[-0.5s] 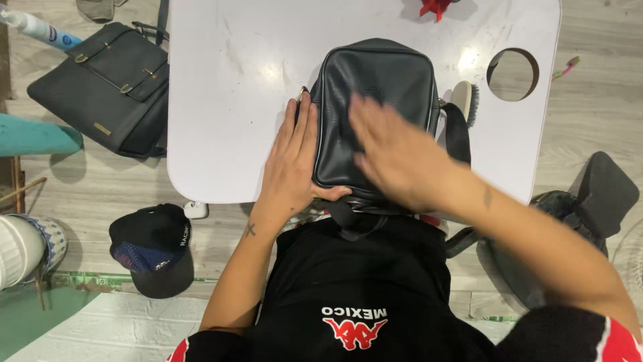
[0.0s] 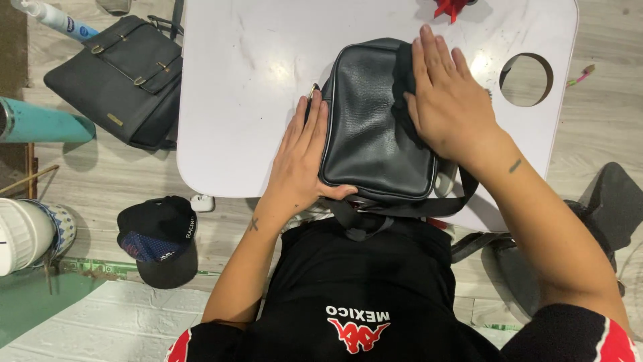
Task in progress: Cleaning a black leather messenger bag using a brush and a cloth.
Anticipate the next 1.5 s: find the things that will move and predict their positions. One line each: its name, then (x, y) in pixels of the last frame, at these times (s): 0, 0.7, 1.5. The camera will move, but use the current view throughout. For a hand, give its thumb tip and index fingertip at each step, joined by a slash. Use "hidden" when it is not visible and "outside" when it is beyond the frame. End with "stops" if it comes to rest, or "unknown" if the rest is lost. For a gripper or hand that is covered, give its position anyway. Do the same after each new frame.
small black leather bag with piping: (382, 119) (378, 96) (384, 83)
black cloth: (405, 85) (463, 105) (382, 123)
left hand: (361, 191)/(323, 104) (325, 146)/(308, 69) (364, 152)/(315, 72)
right hand: (407, 96)/(416, 42) (479, 127)/(459, 88) (400, 163)/(375, 123)

